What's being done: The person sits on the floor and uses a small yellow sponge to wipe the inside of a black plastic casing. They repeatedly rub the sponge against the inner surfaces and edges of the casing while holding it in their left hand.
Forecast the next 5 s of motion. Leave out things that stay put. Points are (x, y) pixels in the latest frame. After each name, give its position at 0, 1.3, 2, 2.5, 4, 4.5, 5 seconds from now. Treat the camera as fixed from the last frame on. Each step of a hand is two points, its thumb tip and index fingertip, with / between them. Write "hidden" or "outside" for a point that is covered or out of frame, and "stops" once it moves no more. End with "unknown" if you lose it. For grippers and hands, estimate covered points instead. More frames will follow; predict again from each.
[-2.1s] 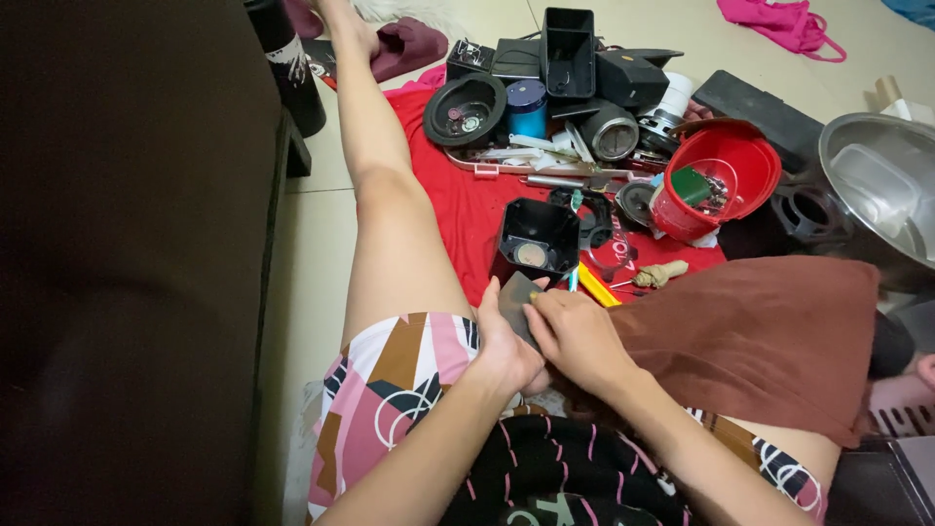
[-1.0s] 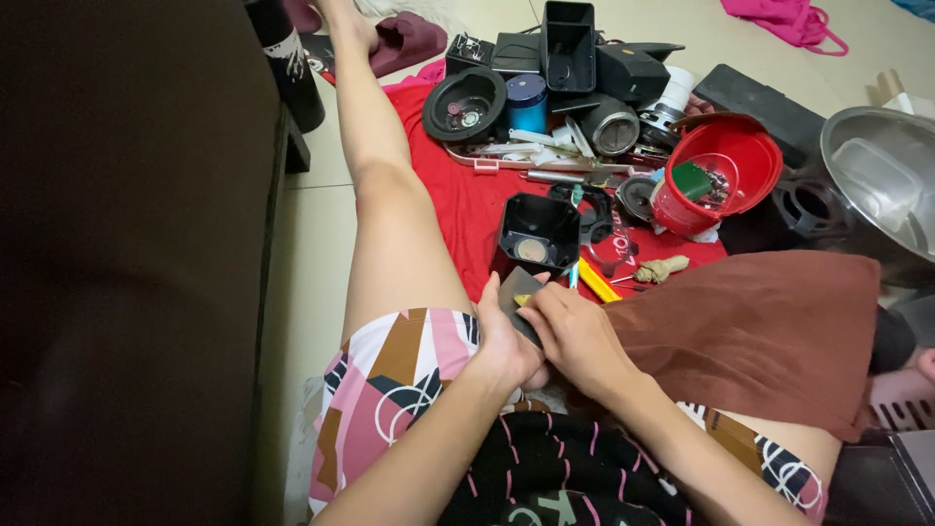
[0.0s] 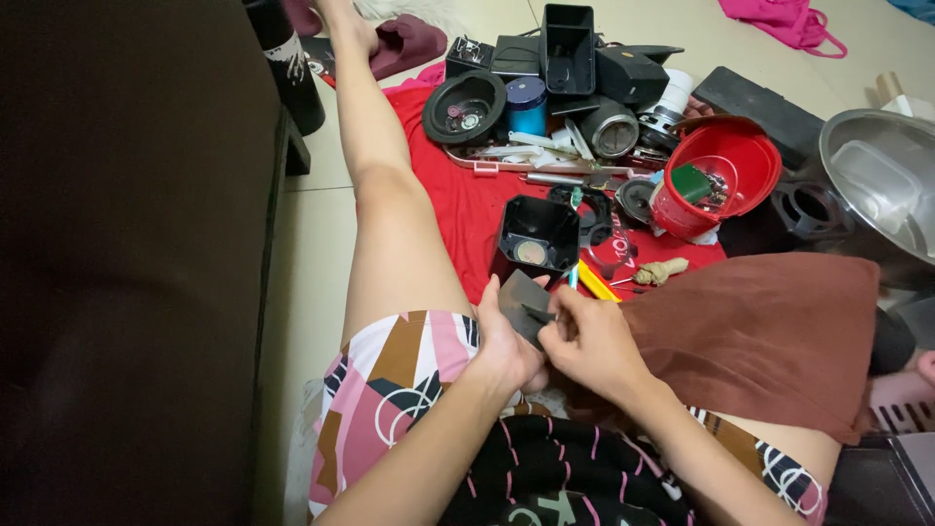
flat black plastic casing panel: (523, 304) (531, 306) (532, 315) (519, 309) (516, 298) (512, 312) (506, 311)
small yellow sponge: (538, 314) (561, 292) (531, 293) (526, 294) (503, 308) (521, 285) (507, 298)
left hand: (495, 276)/(544, 277) (558, 286)/(538, 295) (507, 262)/(551, 281) (470, 264)/(540, 267) (469, 266)/(531, 280) (472, 274)/(526, 274) (470, 273)/(529, 270)
right hand: (551, 332)/(554, 327) (553, 304)/(563, 330) (544, 300)/(531, 293) (534, 306)/(525, 294) (511, 325)/(500, 311) (529, 298)/(521, 290) (517, 312)/(508, 302)

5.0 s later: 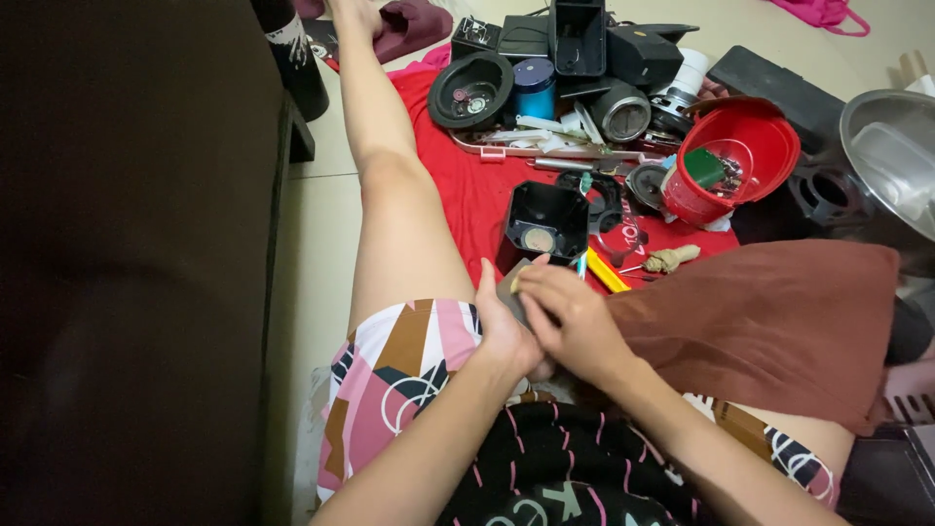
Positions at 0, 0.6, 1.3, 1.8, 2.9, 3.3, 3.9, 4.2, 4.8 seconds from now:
flat black plastic casing panel: (514, 297) (523, 303) (525, 297) (527, 283) (525, 284) (524, 289) (524, 291) (521, 289) (516, 283)
small yellow sponge: (516, 283) (521, 273) (534, 267) (519, 293) (530, 288) (535, 289) (533, 279) (541, 285) (521, 308)
left hand: (477, 258)/(538, 255) (492, 249)/(549, 248) (486, 251)/(545, 254) (489, 249)/(556, 248) (491, 251)/(551, 250) (491, 252)/(548, 250) (492, 251)/(551, 249) (485, 248)/(539, 246) (464, 250)/(522, 242)
right hand: (526, 298)/(517, 288) (529, 288)/(520, 277) (541, 280)/(537, 271) (515, 308)/(515, 307) (524, 305)/(518, 297) (530, 298)/(530, 297) (531, 293)/(527, 289) (535, 296)/(533, 291) (517, 320)/(512, 320)

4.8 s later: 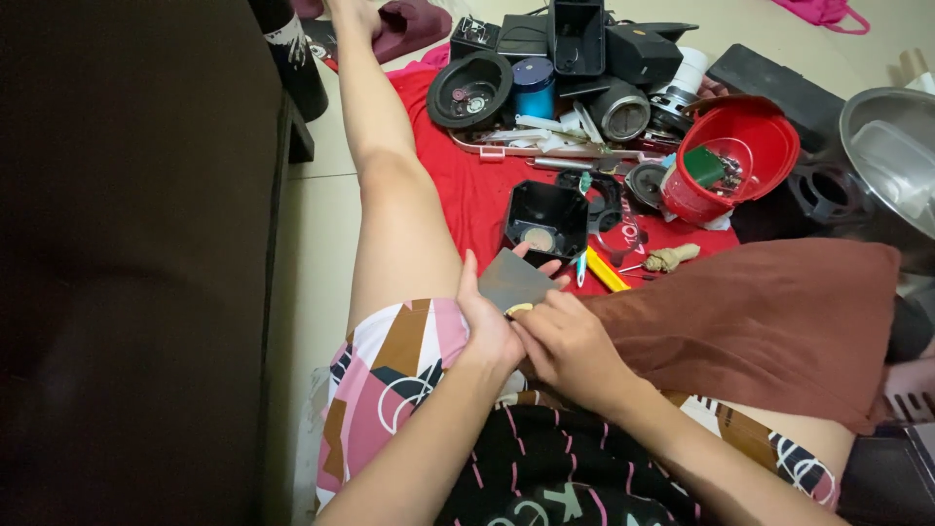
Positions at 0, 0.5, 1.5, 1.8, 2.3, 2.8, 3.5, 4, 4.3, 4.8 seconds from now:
flat black plastic casing panel: (514, 283) (515, 287) (536, 292) (550, 271) (514, 285) (530, 289) stops
small yellow sponge: (519, 308) (531, 294) hidden hidden (526, 277) (527, 280) (529, 278) stops
left hand: (463, 251)/(520, 242) (466, 250)/(524, 242) (493, 238)/(559, 248) (507, 245)/(576, 287) (485, 247)/(541, 253) (512, 250)/(545, 265) stops
right hand: (515, 321)/(510, 321) (535, 299)/(535, 298) (546, 293)/(555, 308) (561, 275)/(569, 284) (521, 325)/(532, 279) (530, 334)/(533, 287) (528, 330)/(531, 284) (528, 333)/(535, 283) (525, 334)/(534, 290) (527, 328)/(537, 281)

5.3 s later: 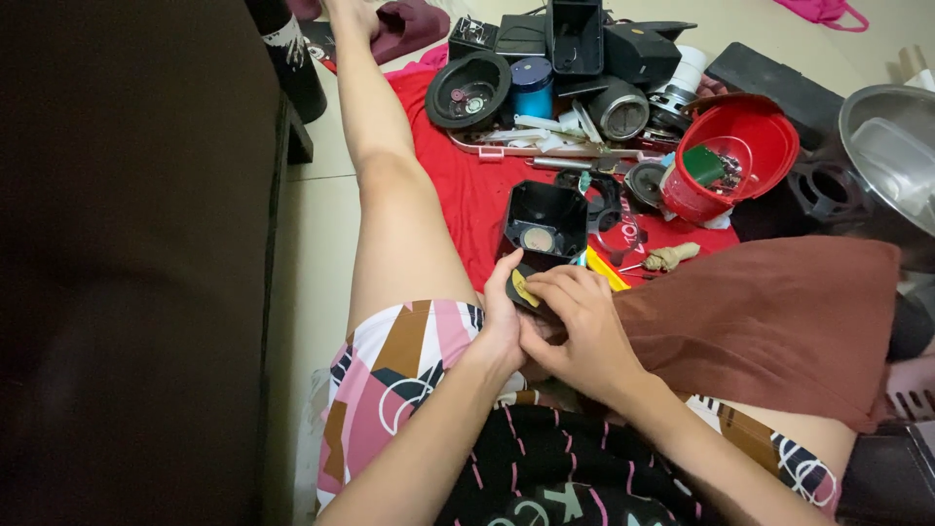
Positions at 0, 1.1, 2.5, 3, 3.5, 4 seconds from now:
small yellow sponge: (523, 286) (539, 278) (535, 241) (514, 256) (526, 255) (518, 244)
left hand: (515, 254)/(543, 271) (483, 244)/(543, 263) (518, 243)/(557, 251) (492, 245)/(546, 255) (494, 244)/(552, 256) (510, 238)/(559, 253)
right hand: (518, 326)/(521, 291) (530, 339)/(537, 283) (535, 339)/(532, 248) (532, 342)/(517, 259) stops

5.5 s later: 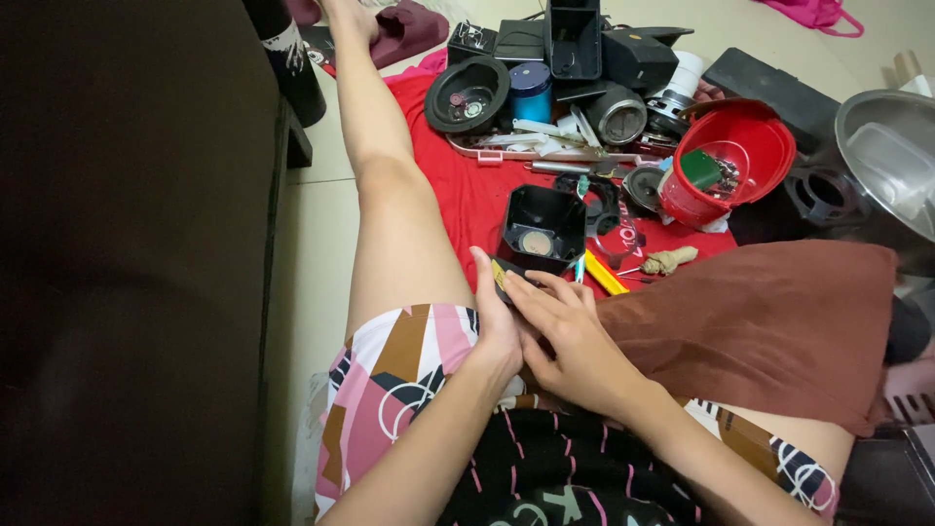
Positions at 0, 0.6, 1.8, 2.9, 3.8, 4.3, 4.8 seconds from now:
flat black plastic casing panel: (507, 283) (508, 281) (530, 293) stops
small yellow sponge: (498, 273) (499, 278) (530, 287) (526, 278) stops
left hand: (469, 248)/(522, 262) (465, 255)/(516, 266) (518, 242)/(528, 263) (503, 243)/(518, 259) (507, 240)/(526, 259) stops
right hand: (528, 340)/(500, 282) (527, 337)/(498, 287) (537, 330)/(529, 266) (540, 317)/(549, 260) (535, 322)/(539, 265) (534, 324)/(542, 258) (530, 331)/(529, 259)

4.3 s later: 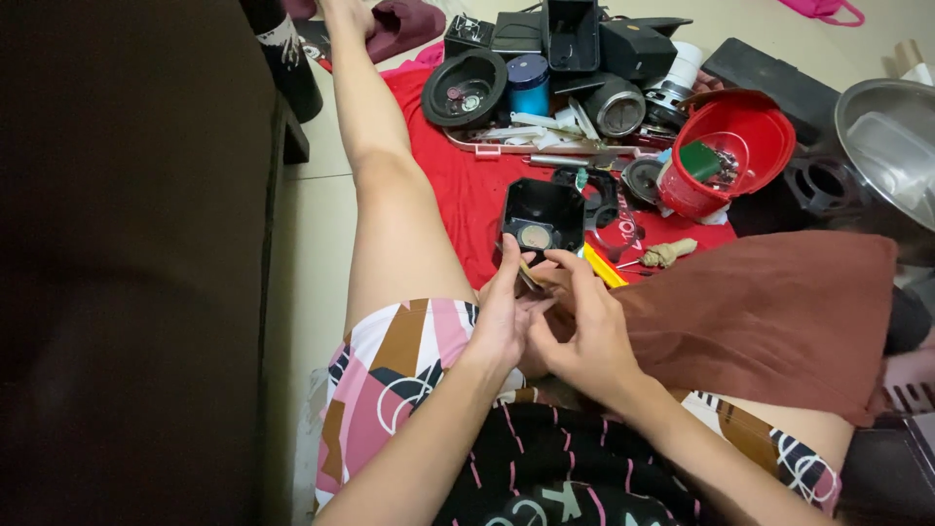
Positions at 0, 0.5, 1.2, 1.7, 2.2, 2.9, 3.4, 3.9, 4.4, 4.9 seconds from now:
small yellow sponge: (527, 275) (528, 273) (521, 258) (516, 247) (514, 239) stops
left hand: (506, 234)/(532, 256) (511, 238)/(533, 262) (522, 239)/(536, 258) (528, 240)/(539, 257) (528, 240)/(545, 258) stops
right hand: (533, 319)/(540, 253) (530, 326)/(528, 253) (524, 329)/(529, 243) stops

